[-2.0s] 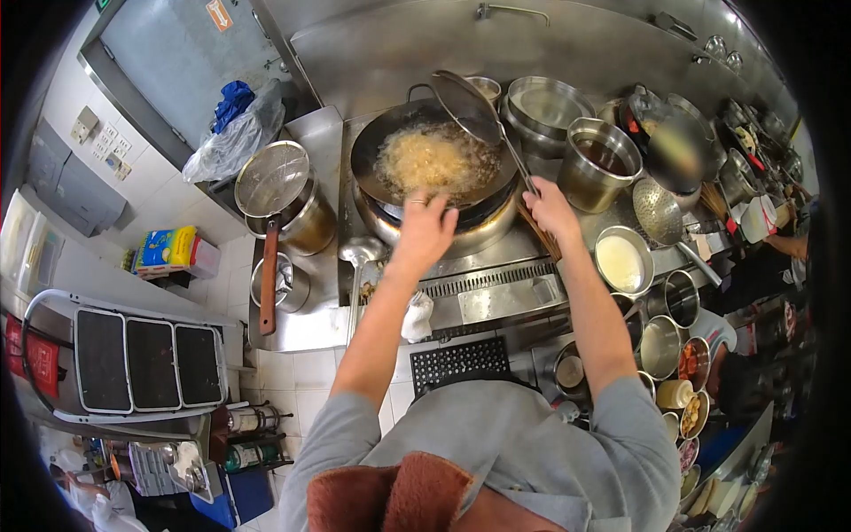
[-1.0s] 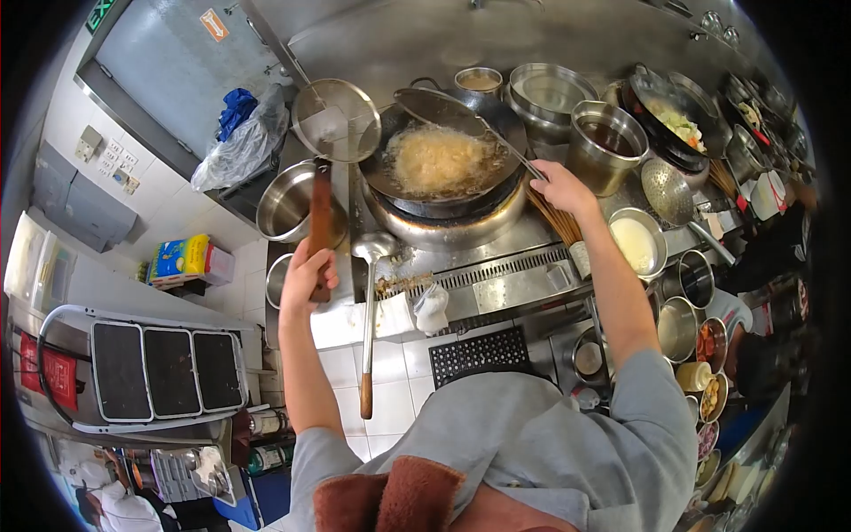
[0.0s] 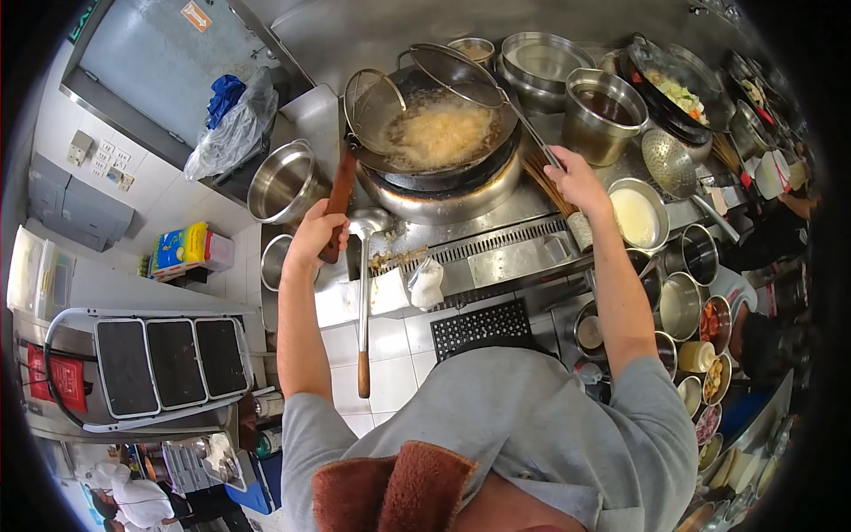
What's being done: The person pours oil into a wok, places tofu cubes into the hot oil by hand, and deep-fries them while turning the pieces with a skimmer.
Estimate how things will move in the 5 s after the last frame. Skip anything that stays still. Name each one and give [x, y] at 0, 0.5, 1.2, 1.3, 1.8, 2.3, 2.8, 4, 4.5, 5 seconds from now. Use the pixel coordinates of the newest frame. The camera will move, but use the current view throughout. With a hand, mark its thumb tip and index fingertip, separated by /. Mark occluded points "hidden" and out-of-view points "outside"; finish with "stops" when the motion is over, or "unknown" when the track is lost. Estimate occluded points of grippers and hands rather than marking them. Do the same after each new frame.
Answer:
metal-handled mesh skimmer: [457, 76] [472, 48] [461, 57] [460, 54] [391, 70] [274, 186] hidden hidden hidden hidden
wooden-handled wire strainer: [376, 112] [432, 105] [440, 121] [445, 121] [436, 126] stops
left hand: [343, 217]/[343, 211] [388, 216]/[387, 181] [381, 241]/[389, 202] [383, 240]/[392, 201] [381, 258]/[371, 219] [270, 273]/[285, 264] [483, 390]/[485, 363] [551, 467]/[564, 463] [560, 366]/[574, 363] [598, 384]/[608, 380]
right hand: [547, 169]/[544, 154] [545, 155]/[545, 141] [537, 163]/[536, 149] [538, 162]/[537, 147] [453, 157]/[449, 153] [277, 262]/[288, 268] [576, 438]/[567, 425] outside outside outside

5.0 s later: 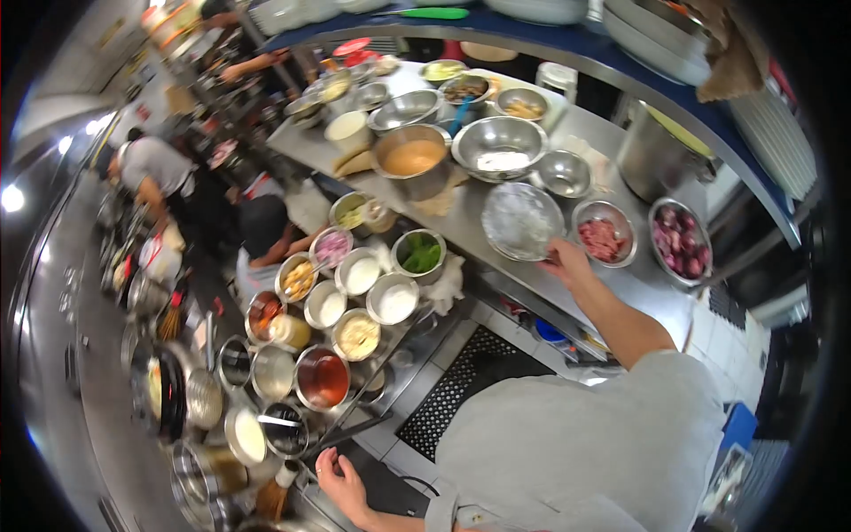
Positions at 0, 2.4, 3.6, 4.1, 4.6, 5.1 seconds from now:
small steel bowl: hidden [457, 180] [575, 120] [570, 127] stops
left hand: [341, 460]/[334, 452] outside [350, 363]/[344, 356] [350, 345]/[348, 330] [371, 332]/[366, 323] [399, 347]/[397, 333]
right hand: [551, 242]/[547, 245] [294, 408]/[285, 404] [587, 150]/[595, 145] [599, 160]/[600, 160] [598, 105]/[606, 111] [591, 130]/[598, 137]

